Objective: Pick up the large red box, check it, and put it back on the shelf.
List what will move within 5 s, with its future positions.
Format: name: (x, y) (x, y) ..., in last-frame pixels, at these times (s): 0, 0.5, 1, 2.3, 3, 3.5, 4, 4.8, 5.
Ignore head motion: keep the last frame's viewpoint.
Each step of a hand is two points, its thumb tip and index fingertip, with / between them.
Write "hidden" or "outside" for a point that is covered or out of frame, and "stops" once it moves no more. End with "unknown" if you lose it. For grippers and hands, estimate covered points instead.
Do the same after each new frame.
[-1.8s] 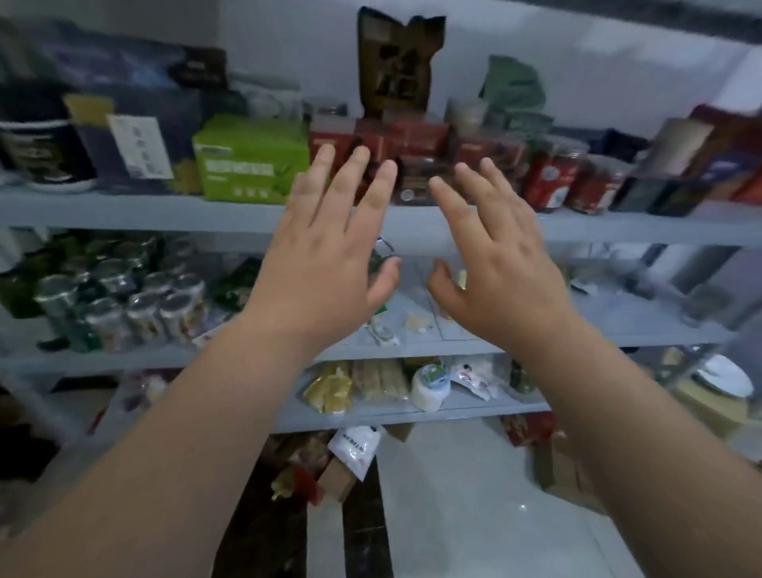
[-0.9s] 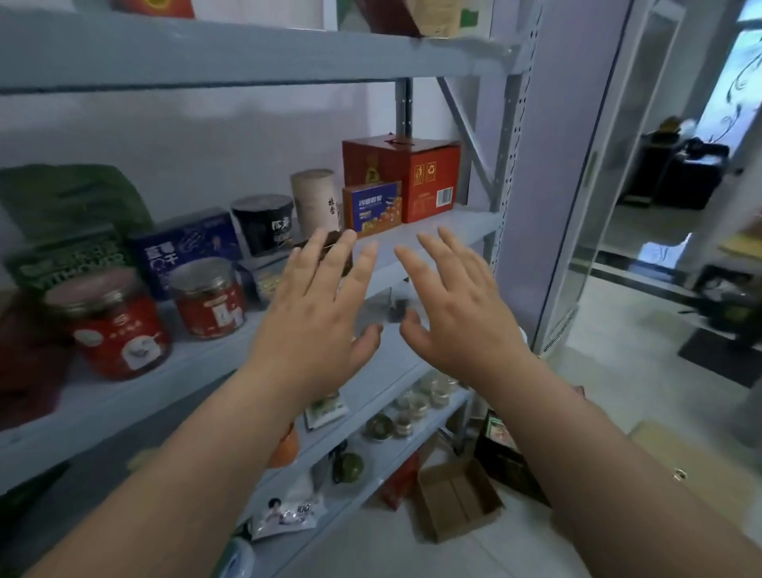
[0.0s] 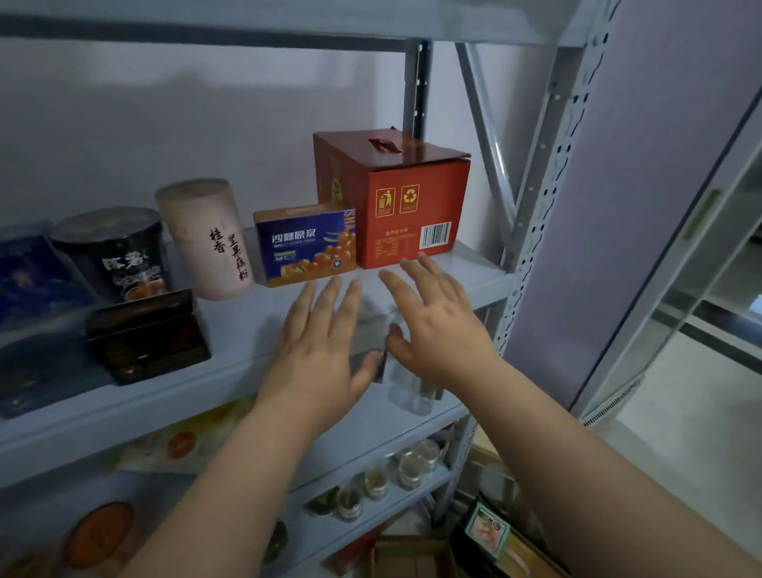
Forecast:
large red gift box: (394, 195) (394, 195) (390, 198) (412, 243) (397, 271) (395, 272) (414, 312) (441, 320) (469, 334)
left hand: (376, 345)/(352, 278) (390, 257)/(375, 245) (396, 267)/(379, 247) (379, 319)/(357, 300) (333, 331)/(321, 327) (340, 328)/(361, 316) (329, 370)/(386, 368) (361, 384)/(337, 350) (382, 396)/(402, 369)
right hand: (396, 330)/(391, 274) (434, 247)/(466, 212) (432, 257)/(456, 222) (486, 334)/(526, 265) (500, 342)/(499, 298) (536, 206)/(507, 229) (527, 258)/(536, 283) (646, 403)/(609, 301) (644, 436)/(623, 319)

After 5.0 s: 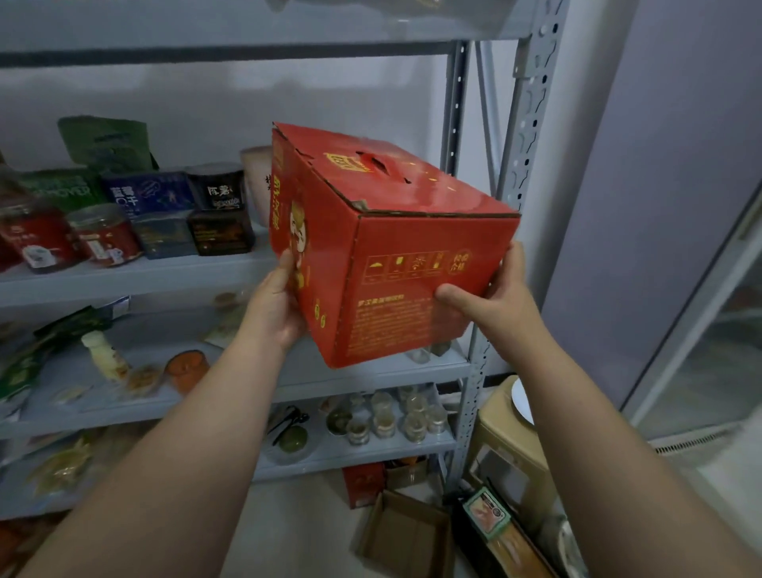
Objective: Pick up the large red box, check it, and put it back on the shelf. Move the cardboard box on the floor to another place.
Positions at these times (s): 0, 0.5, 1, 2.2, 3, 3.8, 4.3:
large red gift box: (387, 244) (402, 240) (446, 235) (448, 190) (432, 167) hidden hidden
left hand: (297, 248)/(326, 249) (331, 285)/(349, 302) (361, 271)/(389, 285) (388, 223)/(396, 224) (350, 264)/(329, 215) outside outside
right hand: (433, 288)/(479, 234) (425, 353)/(490, 286) (455, 343)/(529, 280) (445, 241)/(450, 186) (370, 257)/(365, 209) outside outside

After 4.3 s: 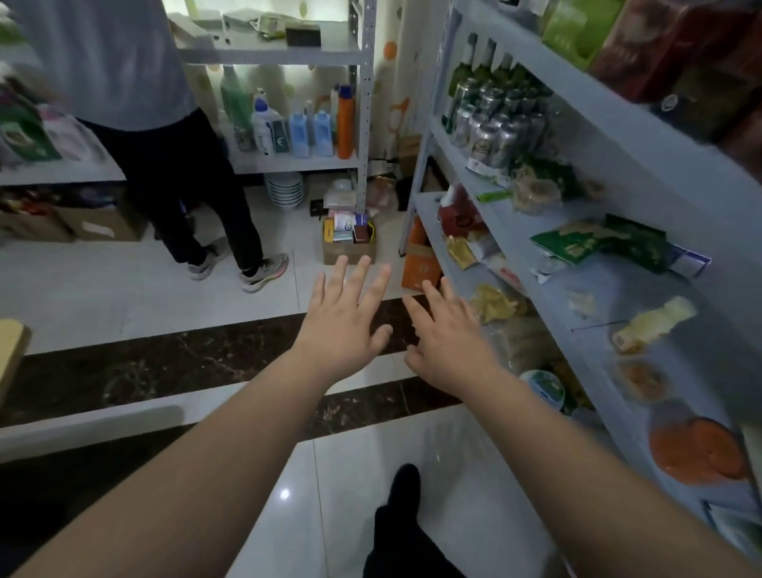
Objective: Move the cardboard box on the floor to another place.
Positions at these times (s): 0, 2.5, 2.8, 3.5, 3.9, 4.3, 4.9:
open cardboard box filled with packages: (348, 238) (349, 237) (352, 239) (355, 286) (351, 307) (358, 329) (374, 404)
right hand: (409, 341)/(408, 288) (374, 246)/(375, 248) (376, 258)/(373, 259) (371, 310)/(372, 311) (364, 334)/(360, 329) (365, 362)/(365, 356) (352, 443)/(353, 438)

